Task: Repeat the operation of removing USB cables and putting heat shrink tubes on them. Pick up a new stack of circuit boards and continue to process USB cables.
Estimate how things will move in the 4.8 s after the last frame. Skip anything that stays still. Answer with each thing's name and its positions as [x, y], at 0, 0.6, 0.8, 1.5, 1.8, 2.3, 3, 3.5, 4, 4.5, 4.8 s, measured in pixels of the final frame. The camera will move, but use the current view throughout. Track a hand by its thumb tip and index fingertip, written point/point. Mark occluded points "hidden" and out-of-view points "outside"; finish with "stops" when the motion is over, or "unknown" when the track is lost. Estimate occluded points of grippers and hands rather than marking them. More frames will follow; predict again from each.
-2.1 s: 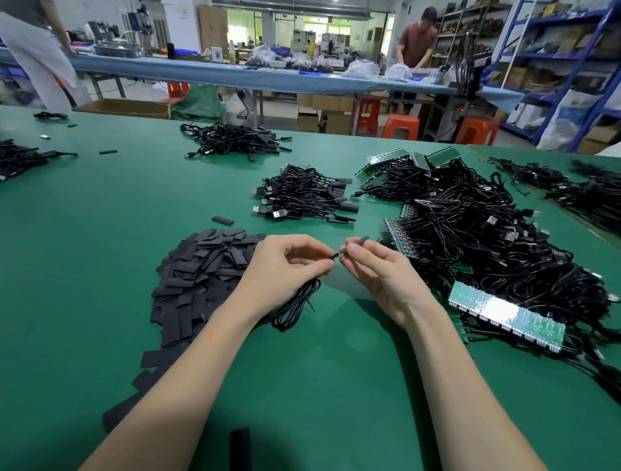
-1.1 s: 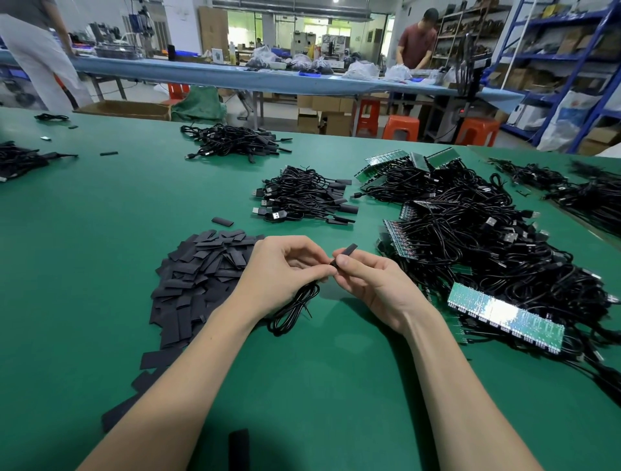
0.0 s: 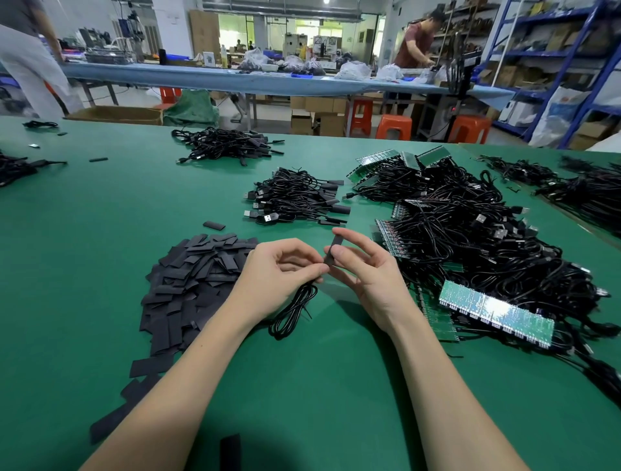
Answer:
coiled black USB cable: [293, 311] [293, 312] [293, 312] [319, 285] [317, 278] [316, 193] [318, 202] hidden hidden hidden hidden
black heat shrink tube: [334, 249] [333, 253] [332, 254] [351, 248] [359, 249] [351, 191] hidden hidden hidden hidden hidden
green circuit board strip with USB cables: [497, 313] [497, 313] [497, 313] [497, 313] [497, 313] [497, 313] [497, 313] [497, 313] [494, 313] [487, 305] [468, 282]
left hand: [326, 271]/[320, 265] [326, 275]/[320, 268] [326, 274]/[321, 266] [337, 300]/[329, 276] [327, 288]/[319, 269] [308, 198]/[313, 194] [320, 207]/[319, 198] [406, 247]/[409, 246] [448, 306]/[453, 275] [452, 312]/[426, 296] [441, 301]/[426, 300]
right hand: [333, 251]/[331, 231] [333, 249]/[332, 237] [332, 247]/[334, 232] [355, 239]/[358, 231] [366, 232]/[370, 228] [381, 230]/[374, 234] [354, 234]/[347, 242] [370, 278]/[356, 268] [471, 280]/[463, 286] [459, 280]/[453, 280] [443, 237]/[444, 252]

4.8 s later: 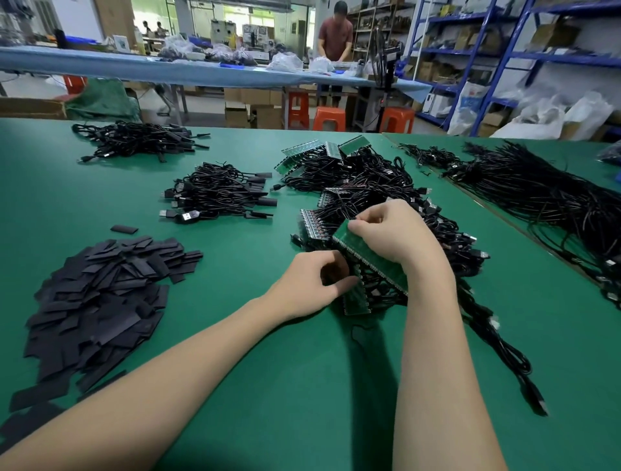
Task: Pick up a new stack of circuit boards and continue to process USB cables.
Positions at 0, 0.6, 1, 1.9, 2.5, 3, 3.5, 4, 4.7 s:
green circuit board strip with USB cables: [374, 258] [352, 206] [343, 226] [298, 178] [228, 189] [258, 198] [262, 184] [234, 253] [232, 262]
coiled black USB cable: hidden hidden hidden hidden hidden hidden hidden [284, 309] [271, 309]
left hand: [355, 279]/[344, 280] [297, 221]/[297, 248] [349, 228]/[350, 227] [303, 180]/[302, 184] [234, 190]/[235, 197] [258, 188]/[259, 191] [206, 138]/[210, 160] [223, 219]/[223, 238] [269, 202]/[258, 242]
right hand: [350, 219]/[352, 233] [351, 161]/[351, 162] [338, 180]/[338, 180] [342, 219]/[342, 205] [301, 233]/[312, 231] [237, 235]/[251, 183] [288, 175]/[293, 190] [253, 247]/[246, 260] [268, 241]/[269, 245]

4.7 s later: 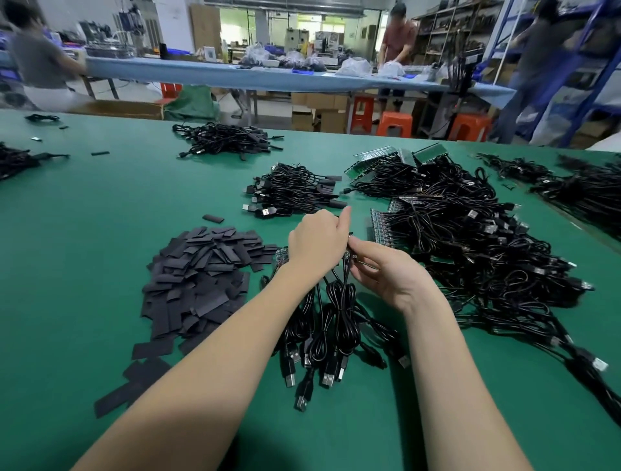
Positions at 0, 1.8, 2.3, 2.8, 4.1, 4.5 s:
green circuit board strip with USB cables: [310, 259] [312, 291] stops
coiled black USB cable: [343, 309] [315, 292] [312, 295] [308, 297] stops
black heat shrink tube: hidden hidden hidden [272, 214] [343, 214] [343, 215]
left hand: [348, 205]/[335, 243] [325, 253]/[323, 248] unknown
right hand: [347, 243]/[346, 247] [322, 217]/[321, 215] [260, 241]/[246, 236] [281, 212]/[269, 208] [344, 213]/[341, 209] [337, 221]/[337, 213]

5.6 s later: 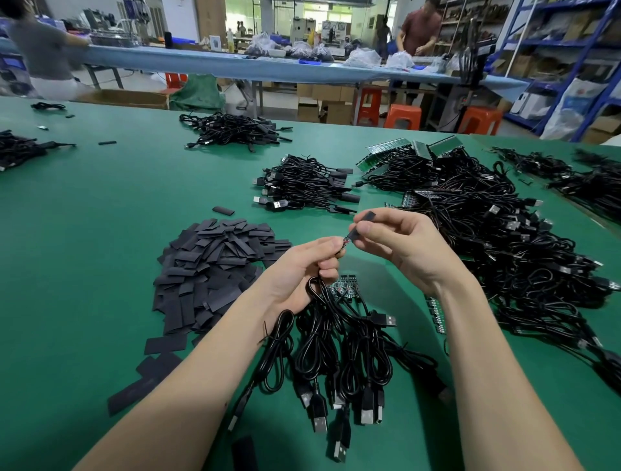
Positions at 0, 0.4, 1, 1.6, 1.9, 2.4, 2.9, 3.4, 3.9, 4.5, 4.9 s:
coiled black USB cable: [321, 294] [321, 294] [320, 295] [326, 293] [326, 294] [324, 291] [329, 284] [328, 285] [327, 285] stops
black heat shrink tube: [361, 225] [361, 228] [357, 230] [363, 227] [361, 230] [357, 232] [348, 217] [347, 226] [346, 230] [355, 230] [354, 232]
left hand: [342, 244]/[346, 244] [341, 246]/[331, 249] [340, 247]/[332, 248] [344, 250]/[344, 245] [345, 252]/[346, 246] [347, 251]/[341, 246] [341, 244]/[336, 238] [344, 246]/[340, 241] [344, 246]/[339, 243] [340, 249]/[337, 247] [341, 251]/[336, 250]
right hand: [362, 229]/[356, 224] [359, 235]/[352, 227] [353, 241]/[346, 233] [358, 232]/[353, 230] [356, 237]/[349, 234] [351, 241]/[344, 237] [342, 225]/[347, 200] [346, 219]/[348, 205] [351, 221]/[348, 208] [350, 236]/[347, 227] [348, 238]/[343, 231]

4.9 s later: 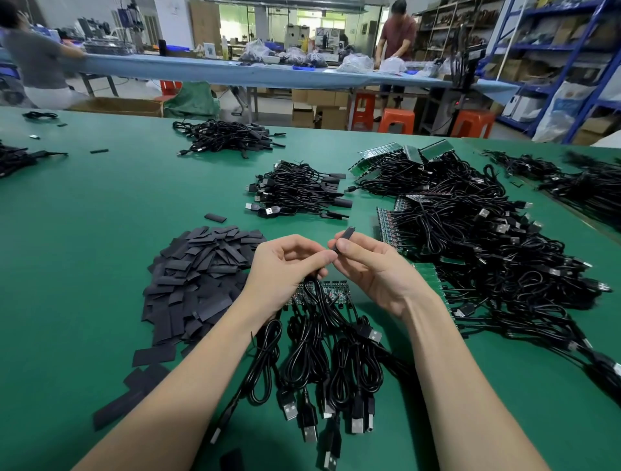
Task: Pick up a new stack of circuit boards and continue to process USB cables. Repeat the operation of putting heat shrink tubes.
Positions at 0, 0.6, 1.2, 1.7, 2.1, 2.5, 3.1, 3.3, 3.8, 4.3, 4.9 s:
green circuit board strip with USB cables: [311, 293] [311, 293] [311, 293] [311, 293] [311, 293] [311, 293] [311, 293] [311, 293] [305, 285] [295, 272] [299, 280]
coiled black USB cable: [314, 293] [314, 294] [314, 293] [313, 292] [324, 262] [311, 183] [310, 182] hidden hidden hidden hidden
black heat shrink tube: [343, 238] [342, 236] [335, 239] [336, 239] [366, 223] [366, 188] hidden hidden hidden hidden hidden
coiled black USB cable: hidden hidden hidden hidden hidden [362, 351] [362, 351] [362, 351] [362, 351] [363, 346] [378, 321]
left hand: [332, 257]/[326, 256] [333, 256]/[326, 255] [333, 255]/[327, 254] [331, 253]/[325, 254] [339, 257]/[337, 250] [320, 190]/[315, 183] [312, 191]/[302, 172] [318, 192]/[311, 186] [329, 246]/[309, 279] [328, 222]/[306, 269] [331, 227]/[331, 265]
right hand: [337, 245]/[333, 237] [340, 236]/[335, 227] [338, 230]/[335, 215] [339, 231]/[334, 219] [369, 215]/[373, 205] [365, 224]/[363, 224] [337, 242]/[334, 243] [336, 241]/[333, 244] [331, 274]/[332, 266] [329, 269]/[330, 269] [350, 245]/[347, 239]

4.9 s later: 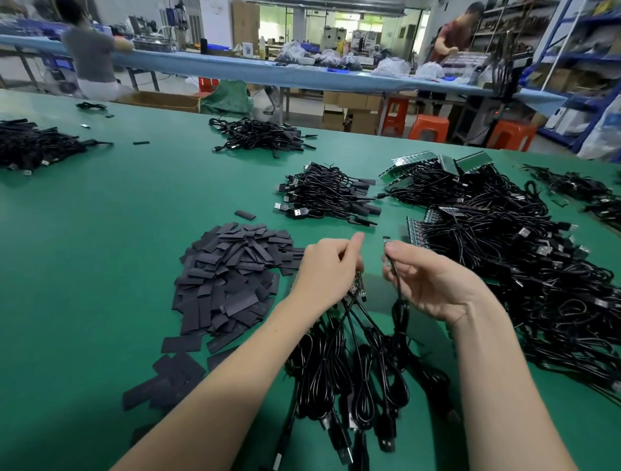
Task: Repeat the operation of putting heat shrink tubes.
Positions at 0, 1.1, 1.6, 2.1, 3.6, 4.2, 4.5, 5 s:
coiled black USB cable: [404, 335] [361, 314] [362, 314] [364, 313] [354, 313] stops
black heat shrink tube: hidden hidden hidden [320, 225] [381, 226] [383, 239] stops
left hand: [361, 234]/[357, 272] [353, 253]/[359, 264] unknown
right hand: [382, 255]/[378, 249] [364, 228]/[368, 219] [288, 254]/[287, 247] [330, 223]/[326, 224] [382, 225]/[377, 221] [383, 239]/[373, 235] [385, 254]/[378, 246] [378, 252]/[376, 239]

